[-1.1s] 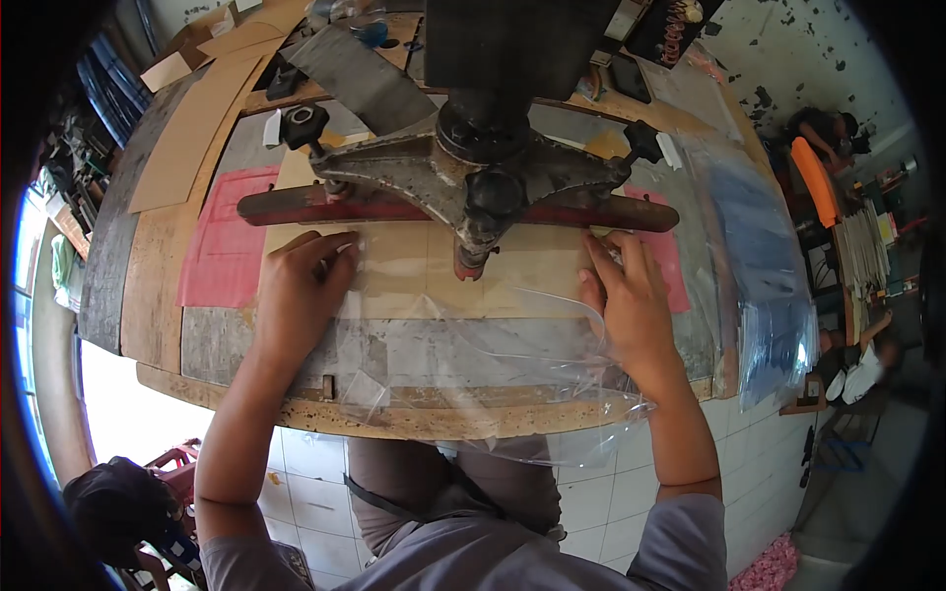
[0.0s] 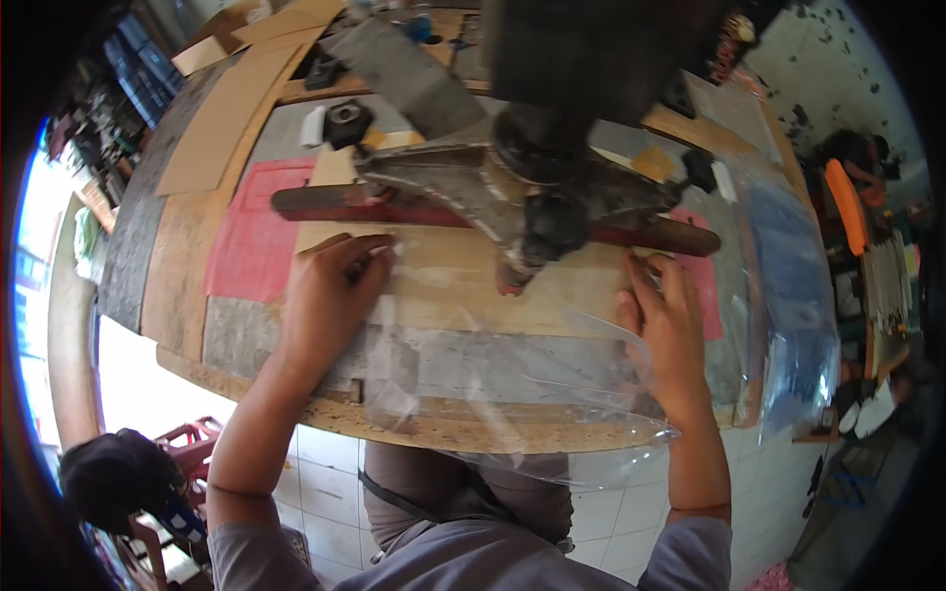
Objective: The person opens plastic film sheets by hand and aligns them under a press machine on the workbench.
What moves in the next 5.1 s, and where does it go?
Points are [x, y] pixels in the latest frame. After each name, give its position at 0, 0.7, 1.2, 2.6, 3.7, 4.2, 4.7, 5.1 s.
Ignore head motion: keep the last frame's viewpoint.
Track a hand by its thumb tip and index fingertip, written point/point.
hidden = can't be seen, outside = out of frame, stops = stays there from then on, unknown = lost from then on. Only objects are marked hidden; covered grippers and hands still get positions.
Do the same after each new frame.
clear plastic film sheet: [510, 355] [494, 348] [493, 347] [499, 344] [519, 377] stops
left hand: [383, 256]/[385, 238] [379, 252]/[380, 237] [379, 252]/[380, 236] [381, 256]/[381, 238] outside unknown
right hand: [628, 297]/[632, 259] [626, 296]/[626, 253] [624, 295]/[625, 253] [621, 300]/[628, 259] [712, 366]/[717, 340] [678, 456]/[707, 417] [676, 453]/[701, 418] [675, 451]/[699, 415]

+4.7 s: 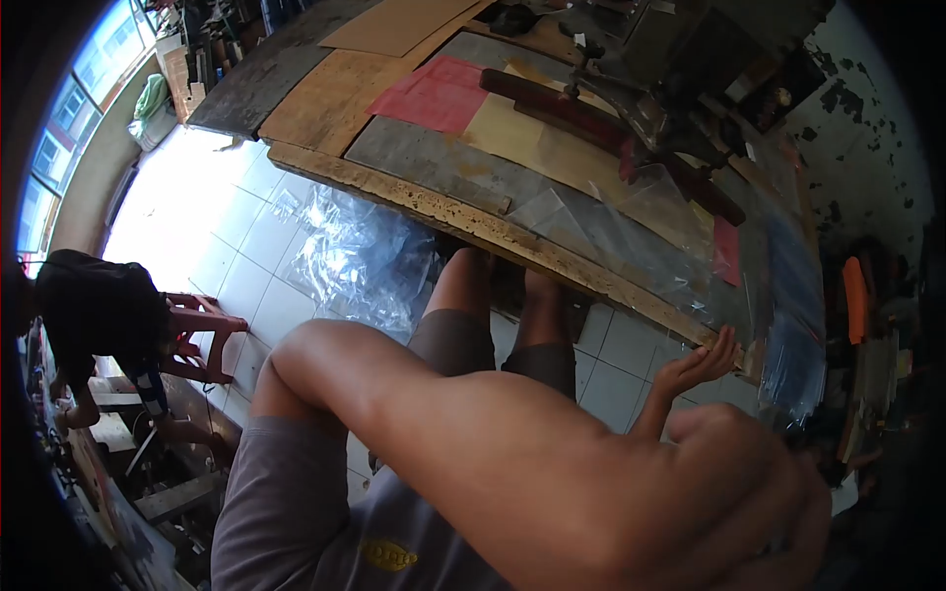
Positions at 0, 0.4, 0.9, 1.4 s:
left hand: [688, 542]/[713, 528] [769, 491]/[768, 450] [479, 215]/[474, 179] [446, 226]/[415, 192]

